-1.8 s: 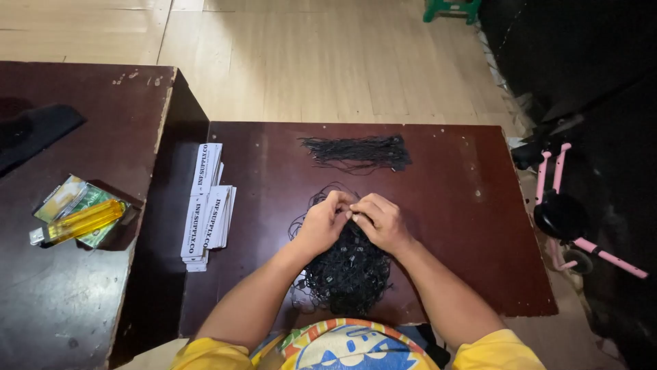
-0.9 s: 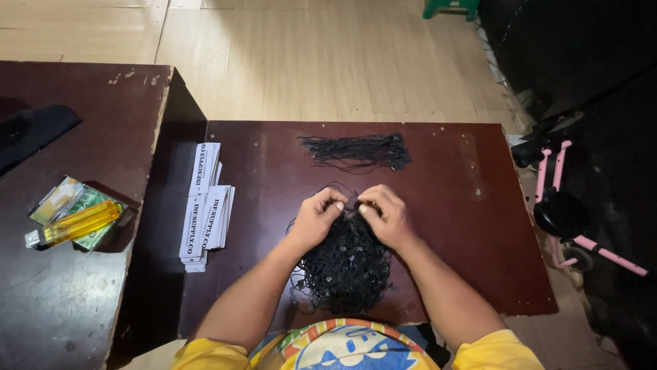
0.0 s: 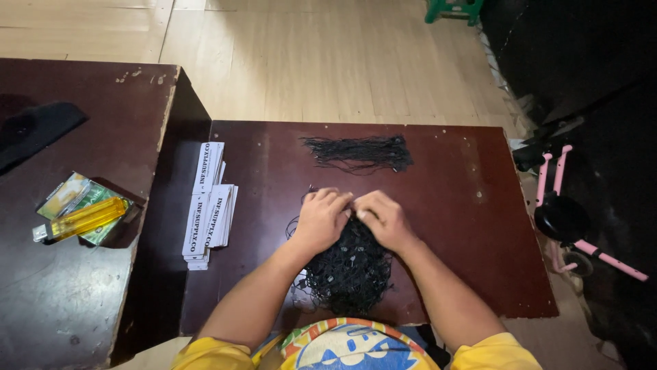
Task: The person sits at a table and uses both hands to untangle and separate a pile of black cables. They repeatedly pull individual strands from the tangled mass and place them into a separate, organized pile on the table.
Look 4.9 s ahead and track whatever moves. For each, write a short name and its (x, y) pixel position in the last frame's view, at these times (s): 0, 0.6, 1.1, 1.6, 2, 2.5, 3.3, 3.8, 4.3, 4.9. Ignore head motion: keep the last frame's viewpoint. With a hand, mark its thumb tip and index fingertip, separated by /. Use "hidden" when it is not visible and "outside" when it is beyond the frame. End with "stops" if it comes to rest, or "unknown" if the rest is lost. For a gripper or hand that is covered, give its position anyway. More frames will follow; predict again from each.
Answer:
thin black cord: (352, 208) (365, 207) (367, 197) (365, 188) (357, 203) (356, 187) (361, 184) (359, 172) (359, 171) hidden
left hand: (348, 213)/(352, 197) (359, 222)/(357, 223) (344, 210)/(344, 210) (324, 197)/(326, 179) (353, 212)/(350, 209) (318, 191)/(313, 188) (350, 212)/(342, 190) (349, 210)/(337, 181) (335, 202)/(328, 177) (337, 205)/(329, 178)
right hand: (358, 210)/(358, 214) (375, 193)/(372, 192) (390, 188)/(392, 185) (393, 189)/(394, 185) (365, 204)/(366, 202) (393, 187)/(396, 186) (383, 198)/(382, 189) (376, 197)/(381, 177) (380, 192)/(389, 169) (384, 191)/(397, 169)

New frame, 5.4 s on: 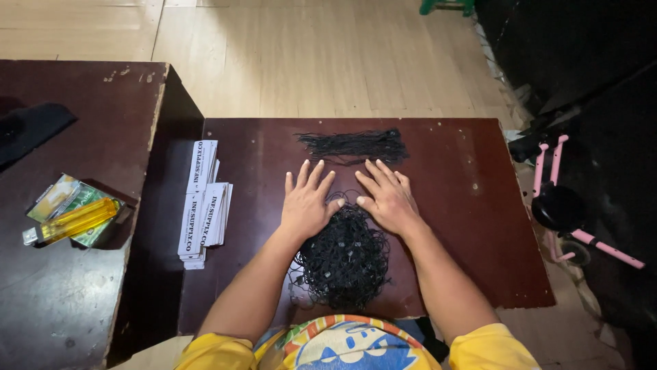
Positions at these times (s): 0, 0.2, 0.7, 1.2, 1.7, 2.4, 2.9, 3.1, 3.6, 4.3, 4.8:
left hand: (343, 203)/(332, 175) (322, 193)/(328, 176) (321, 193)/(329, 188) (322, 193)/(327, 188) (321, 193)/(327, 187) (322, 193)/(327, 187) (321, 193)/(327, 187) (325, 191)/(331, 187) (361, 219)/(361, 198) (352, 208)/(349, 207) (350, 208)/(348, 208)
right hand: (356, 198)/(357, 173) (368, 192)/(365, 178) (370, 209)/(364, 203) (367, 208)/(363, 207) (370, 198)/(370, 190) (364, 211)/(367, 209) (375, 195)/(366, 191) (373, 196)/(365, 189) (364, 201)/(361, 195) (358, 205)/(356, 200) (351, 208)/(349, 206)

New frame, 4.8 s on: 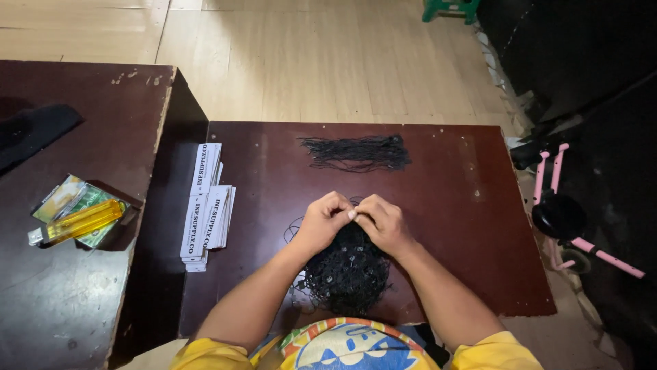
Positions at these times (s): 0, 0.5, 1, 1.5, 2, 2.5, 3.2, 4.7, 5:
thin black cord: (353, 213) (358, 214) (360, 217) (360, 207) (366, 212) (358, 180) (355, 181) hidden hidden
left hand: (354, 213)/(352, 213) (357, 218)/(359, 210) (362, 228)/(364, 204) (337, 199)/(340, 202) (367, 228)/(372, 206) (318, 183)/(316, 184) (300, 185)/(305, 177) (337, 196)/(317, 170) (331, 193)/(313, 166)
right hand: (356, 214)/(354, 211) (362, 211)/(363, 211) (361, 212)/(361, 210) (381, 199)/(383, 193) (366, 208)/(369, 200) (401, 179)/(402, 176) (412, 186)/(402, 180) (391, 190)/(400, 171) (366, 209)/(363, 204)

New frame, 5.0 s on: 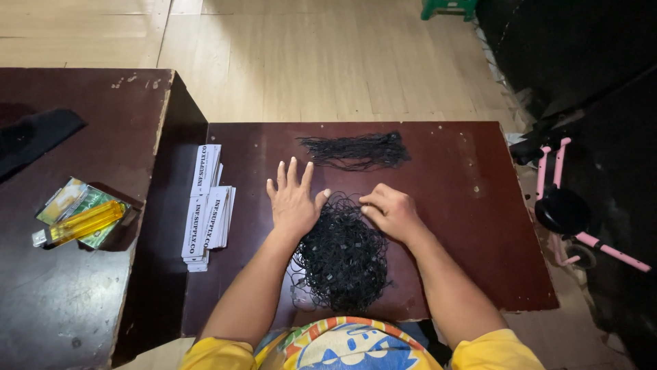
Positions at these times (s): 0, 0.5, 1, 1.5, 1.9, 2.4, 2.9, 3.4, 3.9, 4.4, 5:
thin black cord: hidden hidden (357, 209) (359, 213) (365, 202) (367, 195) (353, 182) (354, 181) (356, 171) hidden hidden
left hand: (328, 192)/(310, 166) (330, 195)/(332, 181) (343, 202)/(347, 187) (362, 225)/(363, 191) (351, 216)/(354, 216) (349, 218)/(350, 220) (313, 186)/(308, 184) (302, 190)/(309, 183) (329, 195)/(312, 172) (328, 190)/(312, 167) (328, 205)/(325, 201)
right hand: (363, 206)/(360, 202) (370, 200)/(372, 202) (361, 210)/(366, 207) (361, 207)/(359, 205) (386, 185)/(379, 186) (396, 180)/(391, 177) (396, 181)/(394, 179) (407, 183)/(400, 179) (391, 187)/(395, 177) (387, 188)/(395, 170) (386, 188)/(397, 168)

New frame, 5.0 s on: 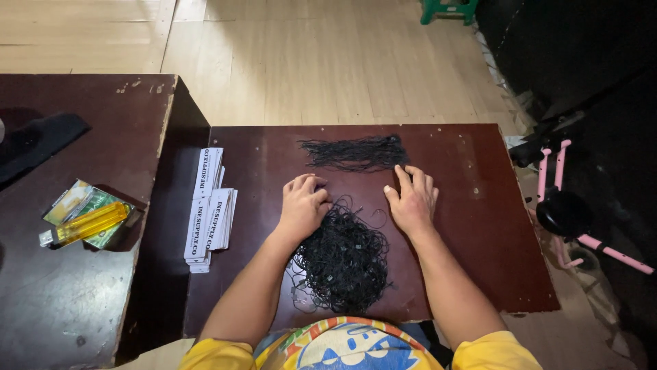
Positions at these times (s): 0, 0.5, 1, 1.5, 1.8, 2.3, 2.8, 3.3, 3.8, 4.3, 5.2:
thin black cord: hidden hidden (349, 212) (368, 196) (354, 183) (355, 181) (357, 181) (357, 170) hidden hidden hidden
thin black cord: hidden hidden hidden hidden hidden hidden hidden hidden hidden (352, 244) (369, 218)
left hand: (330, 207)/(326, 202) (326, 202)/(322, 201) (352, 219)/(349, 205) (343, 205)/(345, 206) (313, 188)/(311, 188) (306, 185)/(308, 175) (317, 195)/(317, 184) (332, 194)/(314, 172) (323, 191)/(308, 165) (320, 189)/(310, 173) (362, 228)/(363, 228)
right hand: (387, 190)/(397, 170) (384, 186)/(385, 172) (348, 217)/(348, 214) (400, 183)/(397, 181) (396, 181)/(395, 178) (408, 182)/(402, 177) (406, 189)/(398, 184) (392, 188)/(399, 175) (380, 196)/(377, 193) (358, 246)/(359, 244) (379, 206)/(381, 201)

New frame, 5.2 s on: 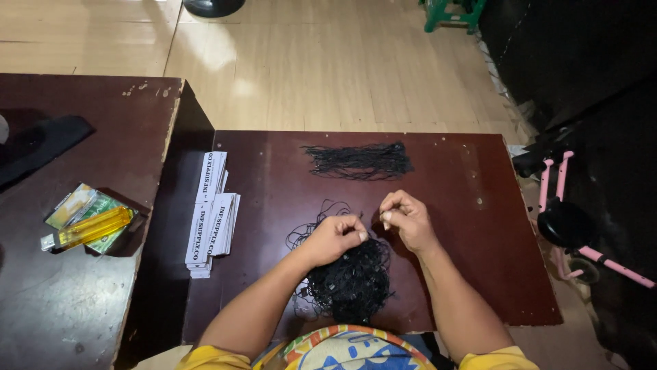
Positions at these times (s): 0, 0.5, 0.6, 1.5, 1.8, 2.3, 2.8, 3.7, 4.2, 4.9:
thin black cord: (374, 226) (362, 198) (361, 194) (353, 193) (354, 192) (356, 191) (359, 179) hidden hidden hidden
left hand: (366, 236)/(367, 236) (328, 198)/(327, 201) (325, 197)/(325, 199) (318, 193)/(316, 194) (314, 193)/(306, 194) (308, 199)/(313, 189) (330, 202)/(317, 179) (337, 204)/(336, 182) (323, 202)/(327, 199) (332, 220)/(322, 212)
right hand: (384, 213)/(385, 209) (405, 191)/(405, 186) (404, 193)/(403, 187) (393, 196)/(386, 190) (392, 194)/(394, 193) (407, 197)/(398, 194) (396, 196)/(401, 184) (391, 194)/(399, 174) (377, 203)/(380, 185) (366, 228)/(365, 221)

